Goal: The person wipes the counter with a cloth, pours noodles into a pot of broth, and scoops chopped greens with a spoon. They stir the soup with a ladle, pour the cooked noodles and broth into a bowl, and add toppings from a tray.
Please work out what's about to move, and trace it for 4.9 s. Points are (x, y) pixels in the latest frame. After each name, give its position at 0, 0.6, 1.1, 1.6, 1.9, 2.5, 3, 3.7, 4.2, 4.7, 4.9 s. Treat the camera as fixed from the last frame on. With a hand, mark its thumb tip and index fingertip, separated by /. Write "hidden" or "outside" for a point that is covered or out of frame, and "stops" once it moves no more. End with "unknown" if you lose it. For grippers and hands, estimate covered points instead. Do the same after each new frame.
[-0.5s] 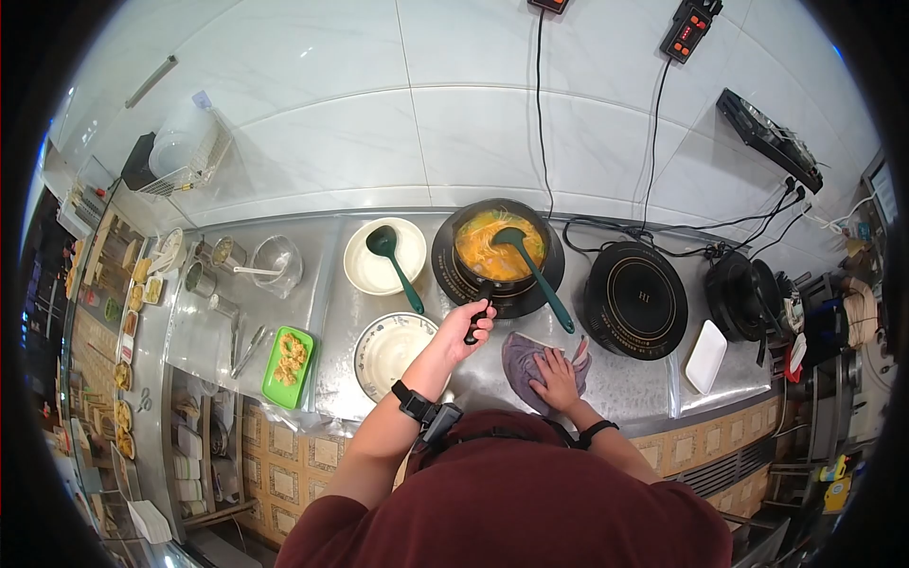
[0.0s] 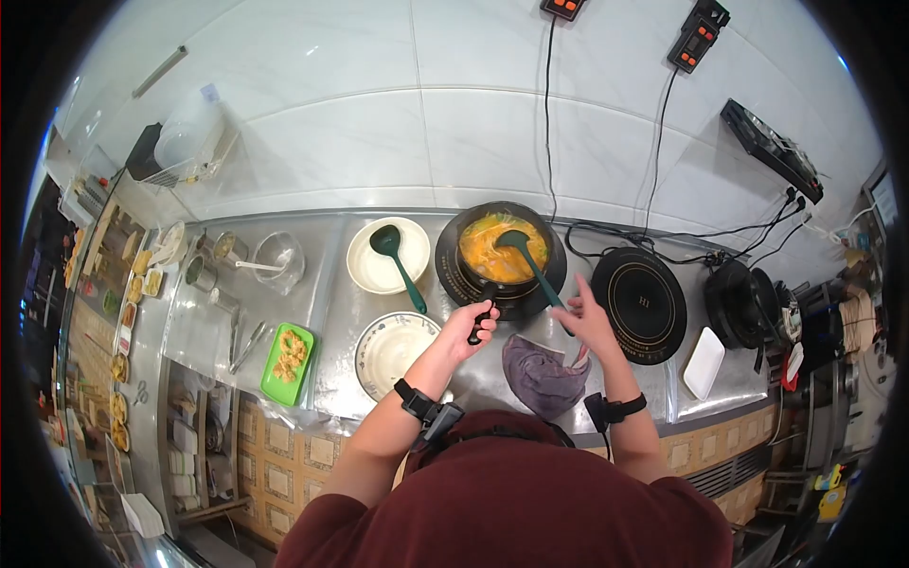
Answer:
dark green ladle: (537, 273) (515, 270) (520, 284) (533, 259) (528, 282) (558, 253) (523, 256) (548, 261) (512, 255) (539, 282) (535, 280)
right hand: (565, 311)/(578, 277) (539, 307)/(543, 289) (553, 312)/(551, 293) (584, 290)/(569, 270) (560, 293)/(558, 291) (588, 278)/(585, 267) (552, 283)/(547, 263) (586, 293)/(577, 271) (556, 289)/(546, 266) (562, 294)/(560, 286) (567, 278)/(564, 287)

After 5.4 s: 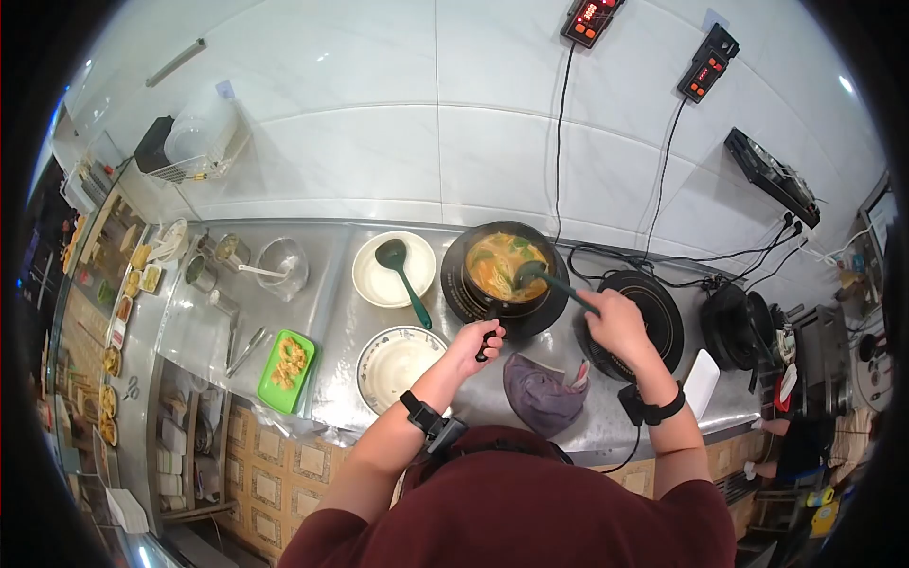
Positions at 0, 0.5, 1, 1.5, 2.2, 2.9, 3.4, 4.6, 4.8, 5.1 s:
dark green ladle: (558, 285) (528, 268) (545, 309) (537, 274) (525, 286) (549, 293) (515, 275) (547, 290) (532, 298) (558, 297)
right hand: (590, 314)/(582, 295) (556, 310)/(553, 287) (576, 340)/(568, 319) (579, 311)/(566, 291) (565, 313)/(556, 292) (586, 333)/(574, 314) (560, 315)/(547, 294) (585, 315)/(571, 297) (567, 306)/(562, 306) (587, 305)/(579, 309)

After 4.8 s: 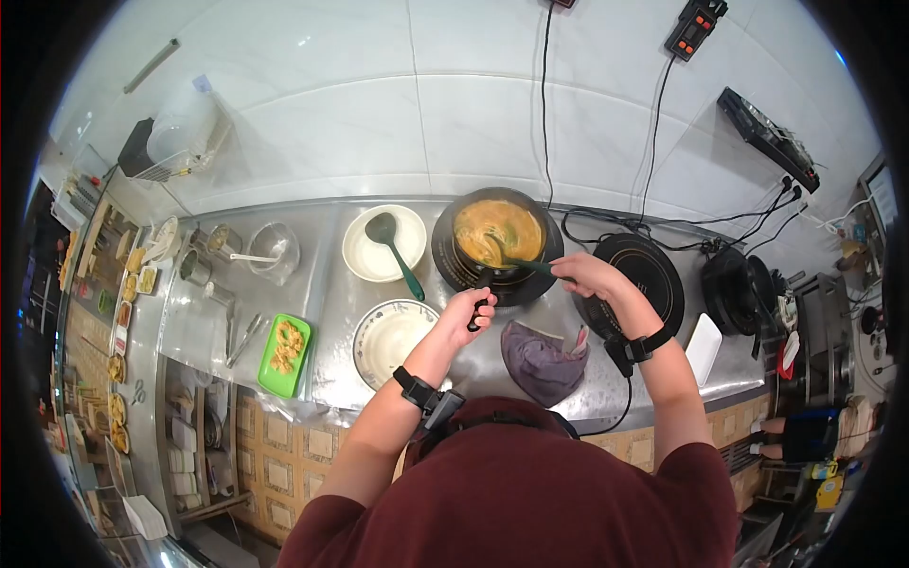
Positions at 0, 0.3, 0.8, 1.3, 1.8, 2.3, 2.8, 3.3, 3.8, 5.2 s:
black saucepan with long handle: (498, 236) (497, 236) (498, 236) (499, 235) (499, 235) (496, 234) (496, 233) (496, 235) (498, 228) (474, 289)
dark green ladle: (523, 263) (550, 261) (525, 253) (537, 251) (507, 250) (539, 245) (520, 229) (543, 259) (514, 252) (520, 286)
left hand: (487, 289)/(486, 295) (487, 289)/(486, 296) (486, 288)/(486, 295) (486, 289)/(485, 294) (487, 289)/(487, 294) (487, 289)/(486, 295) (487, 289)/(486, 295) (487, 289)/(486, 294) (489, 287)/(502, 283) (468, 368)/(460, 374)
right hand: (559, 270)/(554, 270) (580, 268)/(573, 273) (563, 275)/(552, 257) (573, 292)/(564, 269) (546, 284)/(532, 263) (577, 281)/(562, 262) (551, 268)/(542, 245) (579, 302)/(569, 278) (555, 280)/(542, 259) (555, 255)/(542, 269)

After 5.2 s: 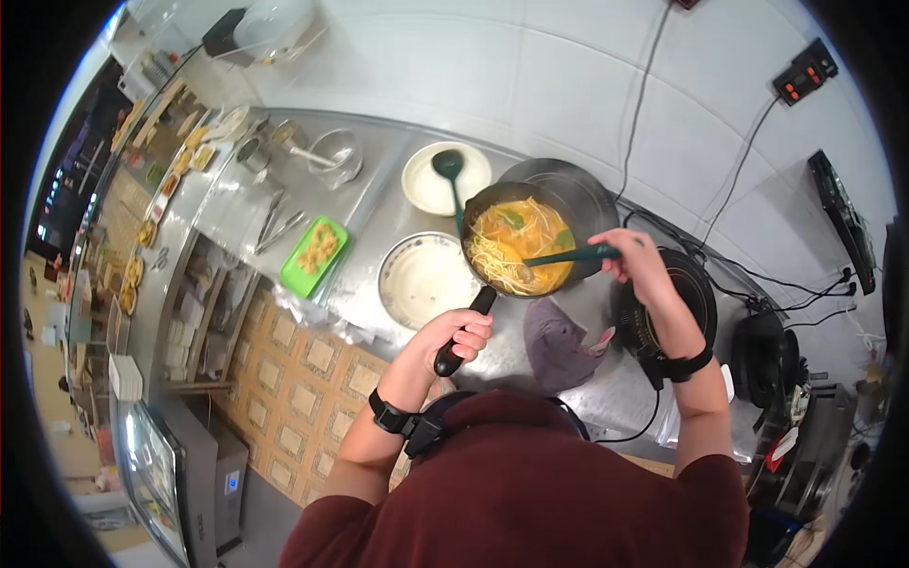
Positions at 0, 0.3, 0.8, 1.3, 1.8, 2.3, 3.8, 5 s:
black saucepan with long handle: (520, 240) (419, 268) (354, 274) (365, 259) (372, 247) (384, 250) (576, 212) (559, 201)
dark green ladle: (565, 257) (514, 250) (503, 238) (492, 258) (472, 266) (440, 296) (607, 220) (607, 220)
left hand: (486, 316)/(476, 320) (393, 363)/(392, 361) (344, 362)/(340, 361) (369, 353)/(363, 351) (386, 352)/(378, 350) (390, 362)/(381, 358) (557, 265)/(552, 265) (291, 283)/(282, 288)
right hand: (610, 234)/(594, 244) (542, 226)/(523, 242) (513, 228)/(500, 237) (493, 274)/(490, 270) (482, 323)/(475, 308) (486, 366)/(472, 359) (724, 16)/outside (520, 373)/(521, 362)

